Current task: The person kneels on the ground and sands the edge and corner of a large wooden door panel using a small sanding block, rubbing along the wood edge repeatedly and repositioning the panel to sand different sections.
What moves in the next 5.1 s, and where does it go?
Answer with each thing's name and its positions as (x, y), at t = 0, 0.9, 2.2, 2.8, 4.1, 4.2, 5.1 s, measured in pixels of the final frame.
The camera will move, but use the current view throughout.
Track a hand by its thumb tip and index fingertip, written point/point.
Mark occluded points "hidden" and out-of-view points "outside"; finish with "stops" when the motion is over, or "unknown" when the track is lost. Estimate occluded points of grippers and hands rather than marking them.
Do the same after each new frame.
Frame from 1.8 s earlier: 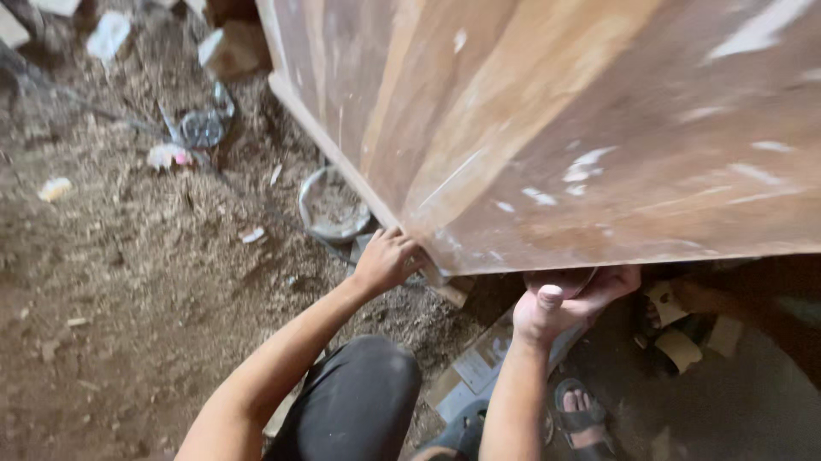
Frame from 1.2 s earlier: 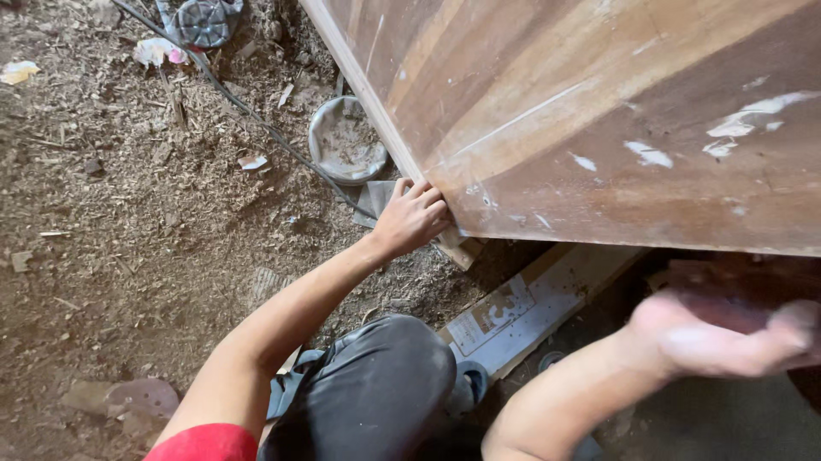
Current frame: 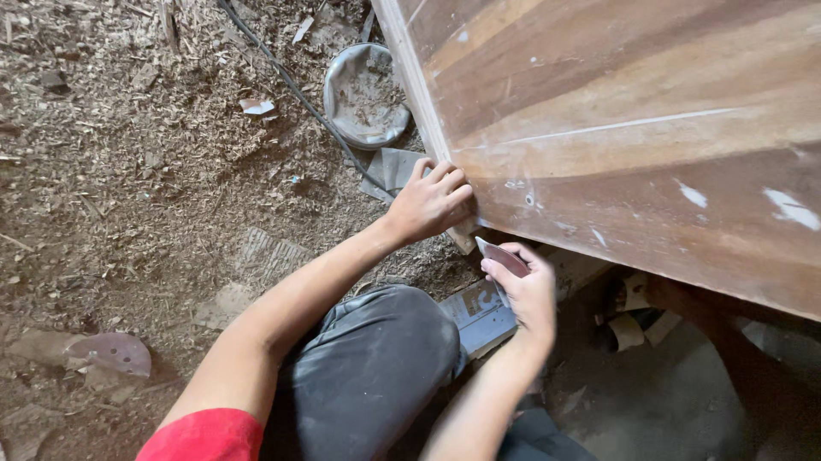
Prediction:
folded reddish sandpaper disc: (503, 257) (491, 243) (490, 241) (484, 239) (487, 238) (481, 237) (479, 234)
left hand: (458, 213)/(460, 195) (441, 109)/(438, 113) (442, 101)/(442, 100) (440, 109)/(439, 112) stops
right hand: (486, 263)/(492, 252) (482, 226)/(486, 250) (483, 221)/(484, 251) stops

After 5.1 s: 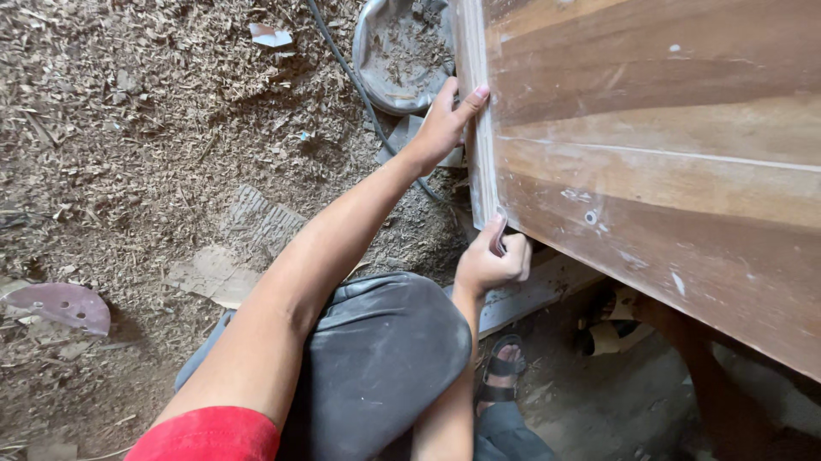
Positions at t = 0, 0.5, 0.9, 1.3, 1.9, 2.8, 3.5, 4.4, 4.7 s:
folded reddish sandpaper disc: (498, 234) (503, 234) (520, 243) (510, 240) (521, 248) (475, 238) (476, 235) (481, 243) (481, 236)
right hand: (504, 218)/(501, 249) (510, 220)/(507, 253) (513, 219)/(507, 253) (504, 219)/(502, 250) (513, 225)/(510, 260) (459, 238)/(488, 221) (466, 235)/(485, 218) (477, 238)/(490, 223) (476, 228)/(488, 215)

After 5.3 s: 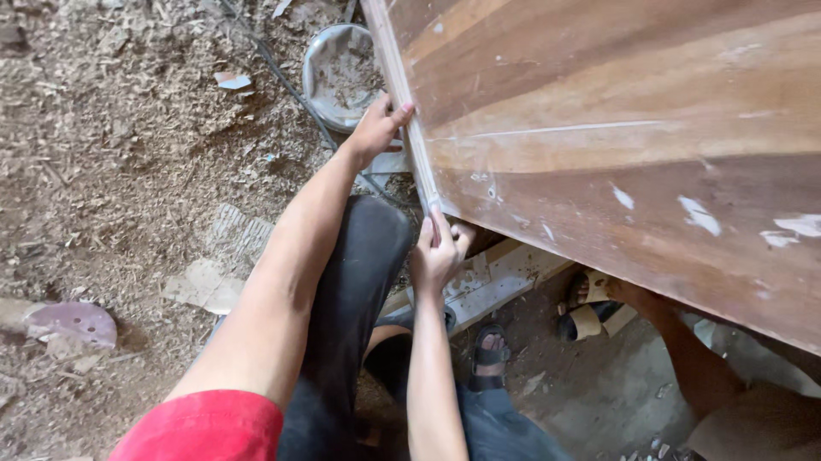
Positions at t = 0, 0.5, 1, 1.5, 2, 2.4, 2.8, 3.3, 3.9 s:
folded reddish sandpaper disc: (434, 227) (436, 226) (443, 229) (441, 232) (431, 219) (431, 229) (431, 227) (457, 259) (467, 264)
left hand: (423, 93)/(416, 93) (422, 93)/(417, 93) (420, 95)/(416, 95) (421, 95)/(415, 96) (421, 95)/(417, 98) (420, 103)/(413, 100) (425, 148)/(408, 102) (361, 92)/(349, 69) (386, 146)/(378, 140)
right hand: (429, 223)/(438, 210) (433, 223)/(440, 211) (438, 220)/(439, 210) (433, 225)/(439, 211) (427, 221)/(436, 207) (427, 218)/(435, 206) (427, 223)/(437, 211) (457, 263)/(460, 248) (462, 272)/(477, 259)

